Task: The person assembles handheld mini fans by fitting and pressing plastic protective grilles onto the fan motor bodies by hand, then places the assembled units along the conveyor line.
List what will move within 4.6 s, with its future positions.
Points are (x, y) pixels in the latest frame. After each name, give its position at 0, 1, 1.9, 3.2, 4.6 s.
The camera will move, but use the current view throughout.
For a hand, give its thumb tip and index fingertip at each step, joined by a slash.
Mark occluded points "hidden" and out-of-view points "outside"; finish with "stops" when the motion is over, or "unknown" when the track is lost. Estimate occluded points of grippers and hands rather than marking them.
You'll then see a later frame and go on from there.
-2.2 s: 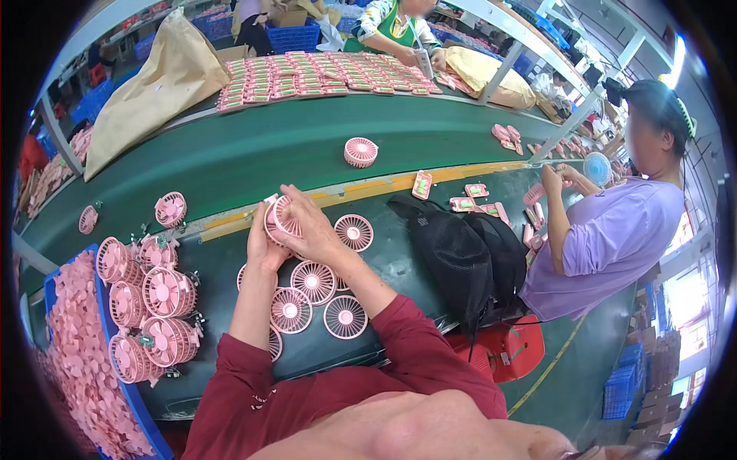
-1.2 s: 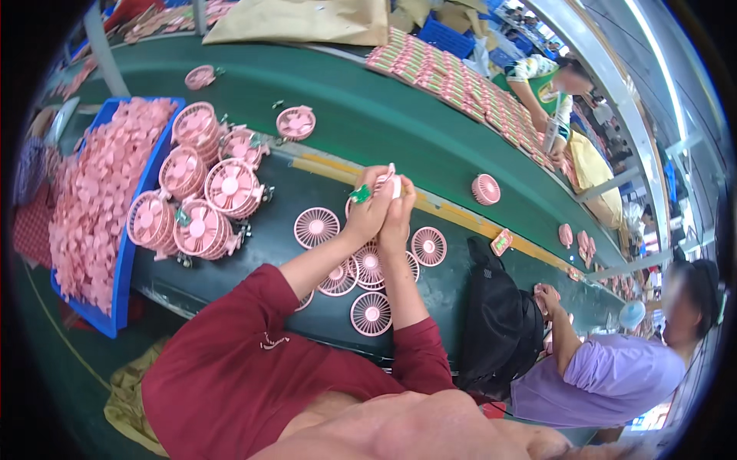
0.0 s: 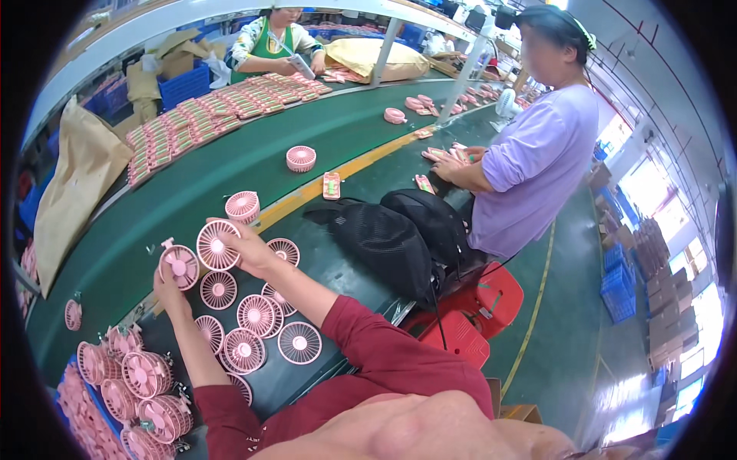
pink fan motor body: (179, 267) (192, 261) (185, 257) (256, 187) (256, 187)
pink round fan grille: (219, 245) (203, 262) (192, 258) (255, 184) (255, 184)
pink round fan grille: hidden hidden hidden (232, 302) (238, 287)
left hand: (164, 261)/(165, 255) (182, 256)/(196, 243) (191, 266)/(178, 254) (260, 380)/(227, 356) (118, 242)/(115, 220)
right hand: (219, 232)/(210, 220) (202, 279)/(190, 244) (201, 253)/(184, 250) (273, 318)/(253, 286) (224, 290)/(213, 273)

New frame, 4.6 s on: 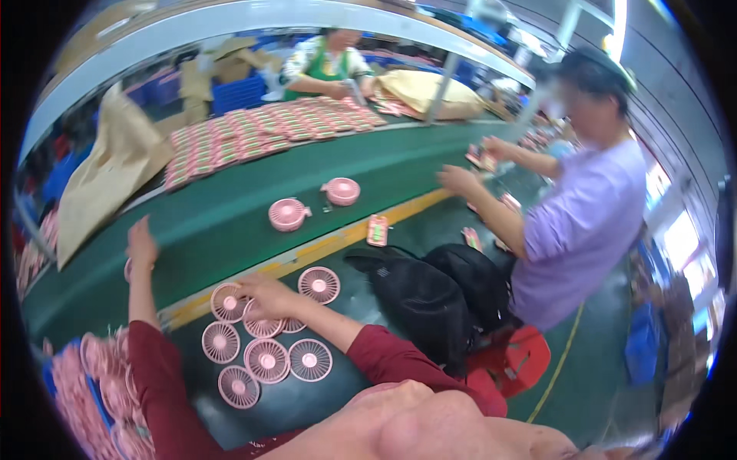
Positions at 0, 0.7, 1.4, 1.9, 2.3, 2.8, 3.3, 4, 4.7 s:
pink fan motor body: (129, 270) (194, 229) (213, 313) (230, 311) (239, 309) (225, 317) (215, 311) (244, 259) (255, 247)
pink round fan grille: (264, 317) (279, 313) (266, 266) (249, 288) (255, 285) (238, 296) (229, 295) (246, 250) (254, 241)
pink fan motor body: (146, 379) (146, 379) (146, 379) (146, 379) (146, 379) (146, 379) (146, 379) (146, 379) (117, 352)
pink round fan grille: (220, 342) (220, 342) (220, 342) (220, 342) (220, 342) (220, 342) (220, 342) (220, 342) (208, 356)
left hand: (145, 239)/(145, 216) (185, 235)/(193, 240) (202, 287)/(216, 275) (216, 278)/(225, 272) (220, 279)/(231, 273) (215, 281)/(230, 279) (210, 299)/(207, 284) (171, 332)/(161, 312) (107, 340)/(100, 331)
right hand: (249, 318)/(240, 298) (269, 324)/(251, 300) (268, 255)/(263, 245) (236, 281)/(232, 266) (245, 272)/(243, 260) (224, 324)/(211, 285) (217, 322)/(212, 272) (237, 266)/(237, 233) (237, 355)/(210, 325)

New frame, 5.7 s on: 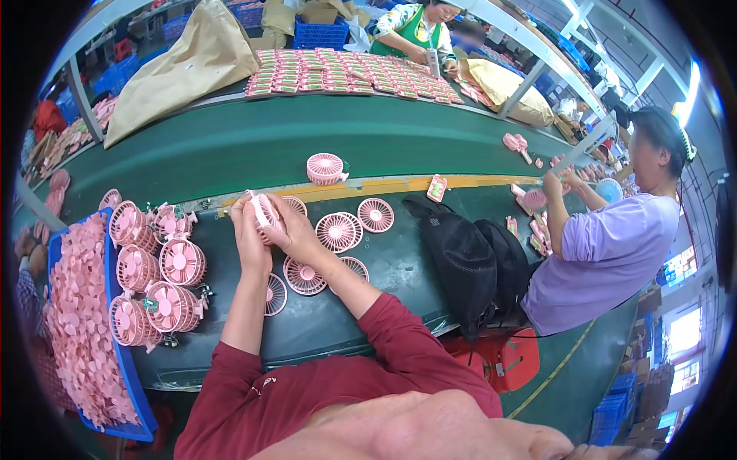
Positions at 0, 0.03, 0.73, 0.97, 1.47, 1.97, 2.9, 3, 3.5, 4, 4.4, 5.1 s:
pink fan motor body: (258, 217) (258, 218) (282, 214) (314, 178) (402, 175) stops
pink round fan grille: (268, 216) (268, 217) (291, 214) (317, 176) (402, 173) stops
pink fan motor body: (180, 261) (180, 261) (180, 261) (180, 261) (184, 266) (188, 255) (248, 259) (245, 255) (238, 241) (245, 233) (299, 173) (291, 171)
pink round fan grille: (293, 208) (293, 208) (293, 208) (293, 208) (284, 217) (278, 211) (271, 235) (258, 244) (248, 241) (254, 228) (303, 166) (290, 166)
pink fan motor body: hidden hidden hidden hidden hidden hidden (185, 240) (185, 240) (185, 240) (185, 240) (185, 240) (198, 229)
left hand: (243, 204)/(250, 196) (244, 205)/(250, 197) (260, 211)/(254, 200) (283, 213)/(272, 197) (180, 252)/(167, 234) (166, 245)/(163, 240) (241, 232)/(245, 223) (236, 235)/(243, 227) (224, 238)/(233, 220) (268, 231)/(258, 209) (218, 223)/(206, 212) (179, 229)/(177, 224)
right hand: (261, 232)/(270, 193) (262, 232)/(269, 194) (266, 213)/(265, 198) (323, 169)/(328, 160) (289, 225)/(288, 191) (279, 208)/(275, 203) (277, 220)/(274, 198) (264, 236)/(260, 206) (241, 259)/(241, 216) (273, 214)/(254, 213) (314, 182)/(329, 158) (331, 245)/(329, 210)

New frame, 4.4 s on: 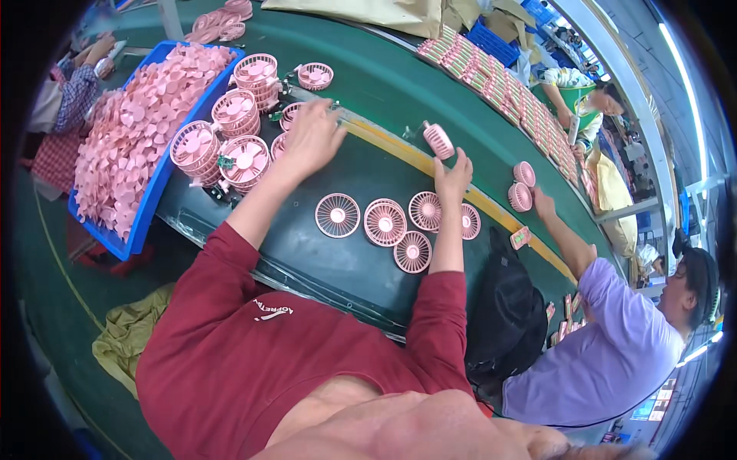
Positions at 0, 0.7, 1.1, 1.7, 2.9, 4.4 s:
pink fan motor body: (295, 116) (318, 123) (337, 108) (394, 169) (471, 151) (530, 194)
pink round fan grille: (427, 210) (428, 210) (436, 211) (402, 173) (474, 147) (534, 192)
pink fan motor body: (314, 76) (314, 76) (314, 76) (314, 76) (372, 102) (406, 171)
pink round fan grille: hidden hidden hidden (443, 209) (443, 209) (413, 175)
left hand: (343, 130)/(339, 114) (297, 111)/(298, 106) (324, 90)/(315, 87) (386, 146)/(398, 149) (388, 125)/(379, 105) (405, 147)/(418, 154)
right hand: (437, 159)/(460, 149) (414, 217)/(433, 189) (432, 203)/(447, 188) (410, 168)/(419, 156) (467, 146)/(488, 146) (414, 171)/(424, 153)

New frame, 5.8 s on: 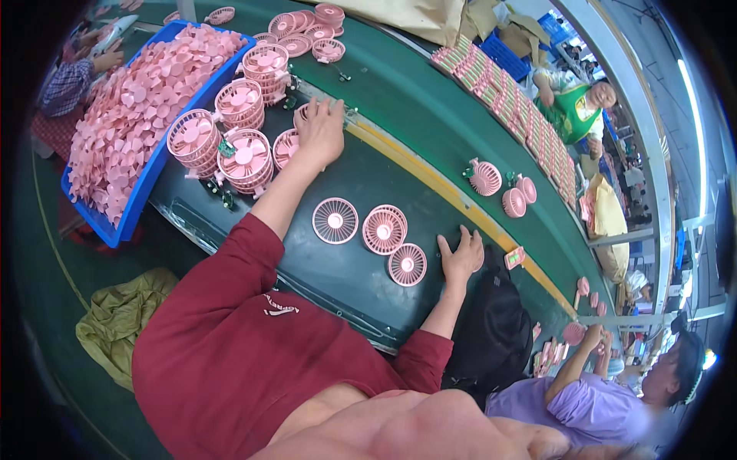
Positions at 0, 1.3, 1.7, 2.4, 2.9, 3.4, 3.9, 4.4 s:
pink fan motor body: (309, 117) (398, 173) (402, 170) (489, 181) (508, 197) stops
pink round fan grille: (473, 255) (403, 177) (408, 176) (494, 180) (512, 196) stops
pink fan motor body: (328, 51) (328, 51) (328, 51) (328, 51) (419, 96) (461, 175) (420, 185) (422, 172)
pink round fan grille: (383, 231) (383, 231) (383, 231) (383, 231) (387, 241) (447, 182) (402, 182) (423, 173)
left hand: (334, 124)/(339, 102) (387, 154)/(404, 161) (383, 160)/(391, 157) (398, 95)/(410, 81) (388, 82)/(387, 75) (424, 141)/(437, 150) (389, 153)/(405, 159) (430, 163)/(427, 155)
right hand: (443, 239)/(469, 226) (383, 188)/(413, 162) (386, 179)/(403, 160) (463, 188)/(486, 178) (376, 238)/(389, 223) (430, 180)/(450, 179) (386, 183)/(414, 162) (438, 168)/(436, 156)

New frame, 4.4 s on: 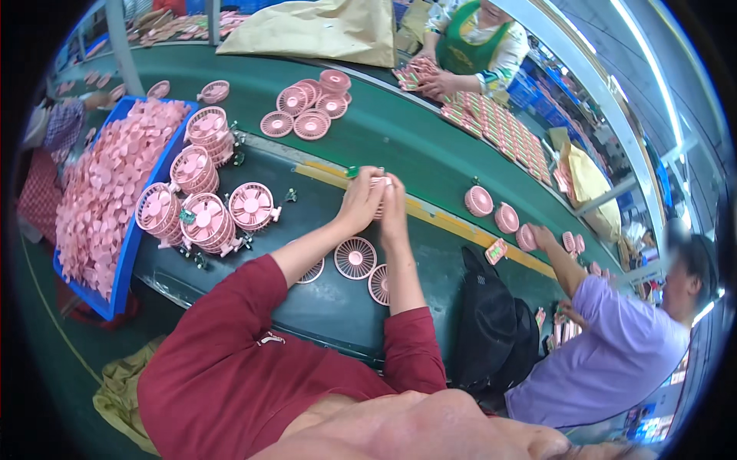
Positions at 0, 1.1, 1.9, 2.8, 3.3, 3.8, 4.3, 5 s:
pink fan motor body: (377, 195) (496, 216) stops
pink round fan grille: (385, 195) (499, 213) stops
bunch of pink fan grilles: (309, 105) (335, 121) (357, 226) (349, 225) stops
pink fan motor body: (214, 92) (214, 92) (214, 92) (214, 92) (257, 105) (300, 121) (318, 133) (415, 178)
pink round fan grille: (310, 269) (310, 269) (310, 269) (310, 269) (265, 296) (292, 224) (314, 217) (419, 194)
left hand: (387, 184)/(384, 176) (342, 90)/(331, 85) (367, 203)/(381, 186) (308, 146)/(312, 135) (274, 100)/(274, 99) (297, 114)/(293, 110) (312, 122)/(310, 114) (409, 155)/(420, 163)
right hand: (397, 186)/(394, 176) (363, 90)/(366, 89) (384, 199)/(375, 197) (276, 295)/(247, 276) (275, 318)/(253, 295) (303, 225)/(301, 221) (320, 223)/(318, 213) (418, 204)/(441, 185)

